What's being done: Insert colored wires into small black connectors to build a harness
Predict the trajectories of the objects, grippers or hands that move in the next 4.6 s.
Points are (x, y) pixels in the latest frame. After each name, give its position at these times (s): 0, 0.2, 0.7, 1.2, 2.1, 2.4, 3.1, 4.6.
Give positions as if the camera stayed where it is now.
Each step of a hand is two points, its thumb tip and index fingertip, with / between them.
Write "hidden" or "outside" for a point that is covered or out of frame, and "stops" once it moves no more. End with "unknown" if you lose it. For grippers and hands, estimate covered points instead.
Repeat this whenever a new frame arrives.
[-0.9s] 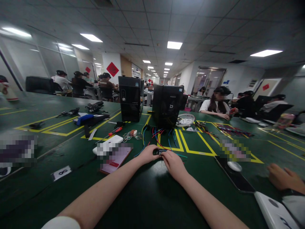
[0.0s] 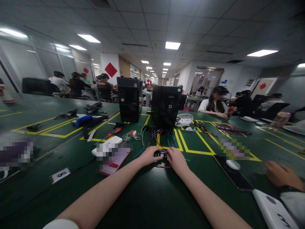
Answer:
bunch of small black connectors: (162, 163) (162, 163) (160, 164) (160, 165) (160, 166) (159, 166) (161, 167) (186, 157)
short red wire: (163, 167) (163, 167) (164, 168) (165, 169) (162, 169) hidden hidden (164, 148)
right hand: (169, 154)/(167, 155) (169, 154)/(166, 155) (162, 165)/(161, 164) (167, 154)/(166, 156) (164, 158)/(162, 158) (160, 168)/(158, 165) (167, 166)/(163, 164) (187, 160)/(189, 159)

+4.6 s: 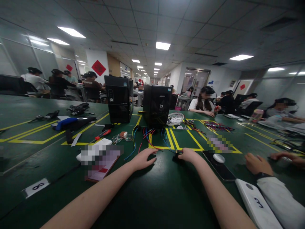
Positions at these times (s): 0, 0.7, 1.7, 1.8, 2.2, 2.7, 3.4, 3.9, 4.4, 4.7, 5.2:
bunch of small black connectors: (178, 155) (189, 146) (192, 146) stops
left hand: (155, 159)/(159, 151) (155, 159)/(158, 155) (155, 159)/(158, 157) stops
right hand: (178, 157)/(180, 156) (191, 143)/(194, 147) (195, 143)/(196, 144) (195, 142)/(195, 144) (196, 141)/(197, 142) (195, 141)/(195, 142) (193, 144)/(192, 145) (198, 144)/(196, 142) (197, 145)/(195, 143) (196, 145)/(194, 144) (199, 146)/(196, 145)

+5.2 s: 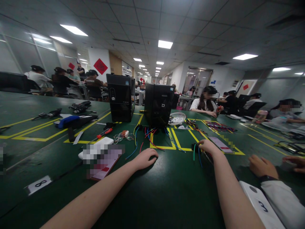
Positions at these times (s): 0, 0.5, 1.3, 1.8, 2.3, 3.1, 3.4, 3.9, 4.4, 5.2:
small black connector block: (152, 157) (153, 157) (153, 157) (152, 154) (151, 150) (156, 159) (156, 159) (158, 159) (159, 160) (156, 159)
bunch of small black connectors: (195, 148) (195, 148) (195, 148) (190, 147) (156, 153) (161, 166) stops
short green wire: (194, 152) (194, 152) (194, 152) (192, 153) (157, 151) (165, 161) (163, 161) (171, 163) (180, 165) (180, 164)
short red wire: hidden hidden (208, 157) hidden hidden hidden (181, 161) (181, 158) stops
right hand: (201, 147)/(198, 145) (201, 147)/(197, 146) (199, 149)/(196, 149) (195, 149)/(192, 148) (159, 158)/(157, 148) (173, 162)/(169, 162) (167, 166)/(160, 157) (165, 165)/(160, 160) (163, 163)/(159, 159) (162, 162)/(158, 157)

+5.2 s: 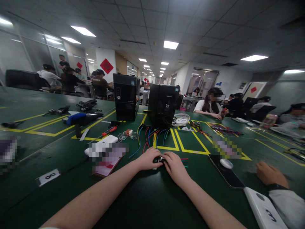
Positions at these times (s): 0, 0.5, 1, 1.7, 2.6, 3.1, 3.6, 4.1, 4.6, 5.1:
short green wire: (183, 166) (181, 162) (178, 163) (165, 168) (164, 167) (164, 167) (163, 167) stops
short red wire: (183, 159) (180, 155) (175, 154) (183, 160) (184, 164) stops
right hand: (166, 163)/(161, 158) (164, 159)/(161, 159) (163, 165)/(161, 165) (168, 158)/(165, 158) (164, 166)/(163, 165) (162, 155)/(161, 155) (165, 151)/(163, 152) (162, 168)/(157, 165) (171, 169)/(166, 166) (170, 168)/(167, 171)

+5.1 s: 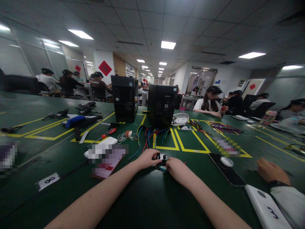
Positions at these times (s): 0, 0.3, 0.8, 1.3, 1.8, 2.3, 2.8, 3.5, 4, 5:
bunch of small black connectors: (162, 169) (163, 169) (160, 169) (160, 170) (164, 160) (185, 148) (198, 147) (199, 148) stops
right hand: (171, 168)/(167, 171) (172, 169)/(170, 170) (164, 170)/(162, 166) (168, 173)/(164, 167) (163, 161)/(163, 153) (185, 150)/(190, 151) (194, 146)/(204, 148) (204, 143)/(204, 143) (203, 143)/(203, 142) (201, 145)/(200, 143)

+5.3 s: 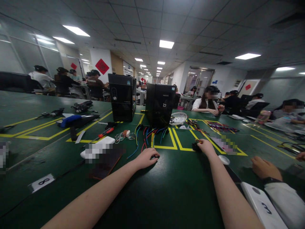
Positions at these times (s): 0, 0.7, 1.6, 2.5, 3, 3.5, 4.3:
right hand: (198, 144)/(197, 141) (197, 145)/(195, 146) (203, 145)/(202, 146) (201, 145)/(201, 147) unknown

